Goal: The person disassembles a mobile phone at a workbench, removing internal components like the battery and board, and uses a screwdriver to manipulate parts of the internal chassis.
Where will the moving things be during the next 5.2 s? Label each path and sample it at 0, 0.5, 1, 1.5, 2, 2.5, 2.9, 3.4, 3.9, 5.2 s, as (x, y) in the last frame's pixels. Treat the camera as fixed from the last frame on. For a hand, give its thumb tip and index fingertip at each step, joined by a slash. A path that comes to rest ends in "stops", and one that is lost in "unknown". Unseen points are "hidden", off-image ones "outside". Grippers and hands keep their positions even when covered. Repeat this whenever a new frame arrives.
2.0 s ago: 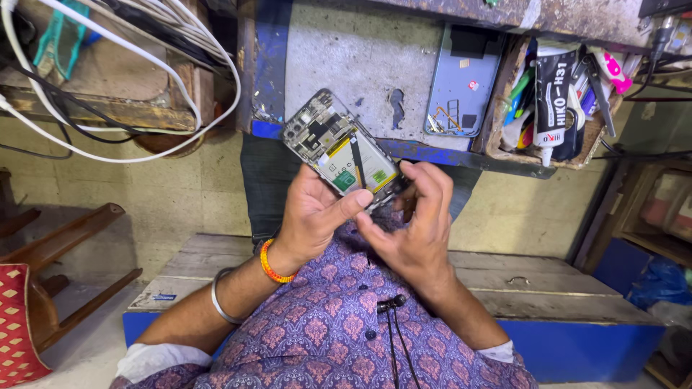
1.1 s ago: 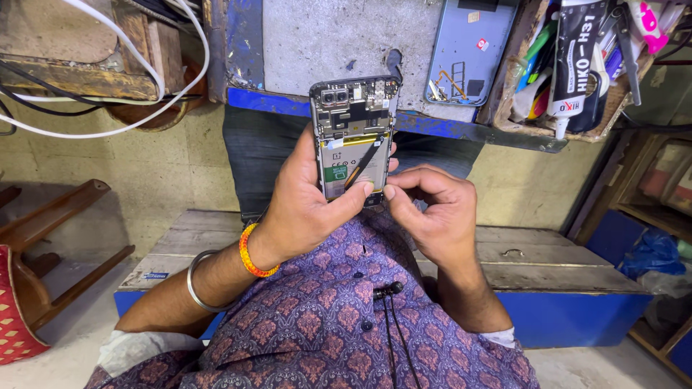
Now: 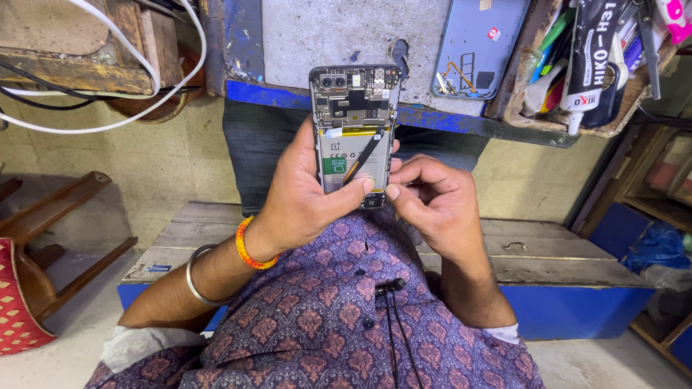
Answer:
opened smartphone with exposed battery and board: (354, 137) (358, 139) (358, 136) (358, 136) (363, 137) (365, 137) (369, 139) (371, 140) (373, 147) (375, 150)
left hand: (368, 176)/(359, 114) (369, 178)/(362, 118) (370, 175)/(363, 113) (369, 174)/(363, 114) (372, 177)/(367, 115) (373, 177)/(370, 117) (376, 178)/(373, 120) (374, 181)/(370, 125) (378, 187)/(375, 126) (379, 190)/(376, 132)
right hand: (391, 189)/(392, 184) (390, 188)/(394, 188) (393, 188)/(393, 185) (389, 187)/(393, 183) (392, 180)/(396, 183) (394, 178)/(397, 183) (395, 175)/(399, 182) (396, 175)/(402, 184) (402, 167)/(414, 162) (408, 155)/(412, 151)

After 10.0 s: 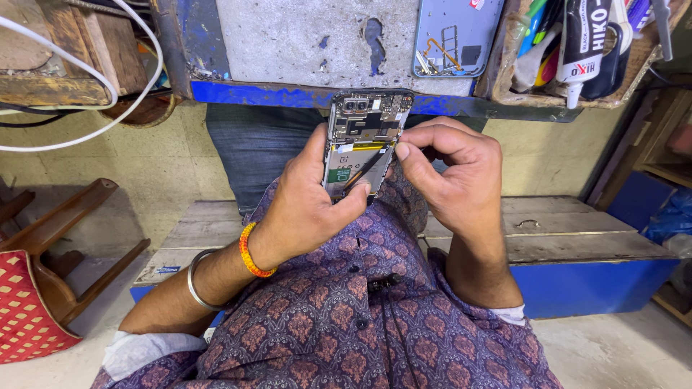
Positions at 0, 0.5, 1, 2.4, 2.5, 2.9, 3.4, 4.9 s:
opened smartphone with exposed battery and board: (363, 146) (362, 147) (352, 146) (384, 154) (384, 156) (382, 156) (382, 161) (382, 149)
left hand: (363, 184)/(360, 127) (365, 183)/(363, 126) (359, 187)/(350, 133) (392, 196)/(392, 133) (390, 194)/(391, 134) (390, 195)/(386, 134) (386, 193)/(380, 146) (389, 188)/(392, 129)
right hand: (402, 147)/(403, 140) (401, 149)/(401, 143) (394, 147)/(393, 142) (425, 156)/(426, 148) (425, 157)/(424, 150) (422, 159)/(422, 150) (421, 160)/(422, 151) (424, 154)/(422, 145)

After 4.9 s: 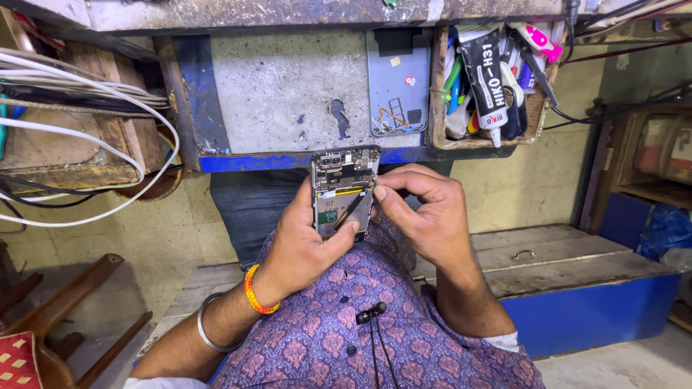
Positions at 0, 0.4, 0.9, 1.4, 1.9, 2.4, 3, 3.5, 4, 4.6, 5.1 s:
opened smartphone with exposed battery and board: (344, 192) (348, 194) (344, 197) (332, 189) (333, 195) stops
left hand: (354, 223)/(349, 176) (358, 224)/(349, 177) (356, 227)/(351, 181) (336, 197)/(315, 155) (344, 190)/(298, 147) (343, 189)/(298, 150) (349, 196)/(303, 139) (350, 195)/(305, 142) (350, 195)/(305, 145) stops
right hand: (380, 192)/(378, 185) (381, 192)/(380, 186) (379, 193)/(376, 192) (355, 232)/(362, 215) (355, 231)/(367, 218) (352, 233)/(363, 217) (352, 233)/(362, 219) stops

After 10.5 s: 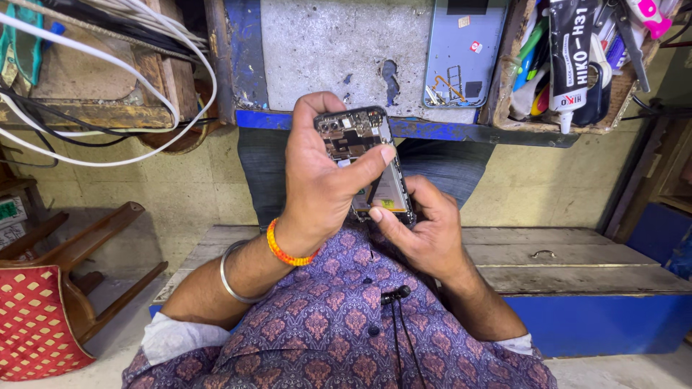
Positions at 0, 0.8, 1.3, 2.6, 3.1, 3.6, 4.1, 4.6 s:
opened smartphone with exposed battery and board: (364, 164) (367, 160) (382, 172) (340, 56) (334, 40) stops
left hand: (390, 148)/(345, 107) (385, 146)/(347, 96) (363, 163)/(338, 117) (327, 108)/(333, 1) (305, 171)/(281, 139) outside outside outside
right hand: (375, 211)/(388, 196) (379, 209)/(389, 197) (430, 180)/(430, 162) (422, 168)/(418, 144) (373, 191)/(366, 195) (357, 166)/(349, 173) (364, 162)/(353, 160) (369, 158)/(357, 159)

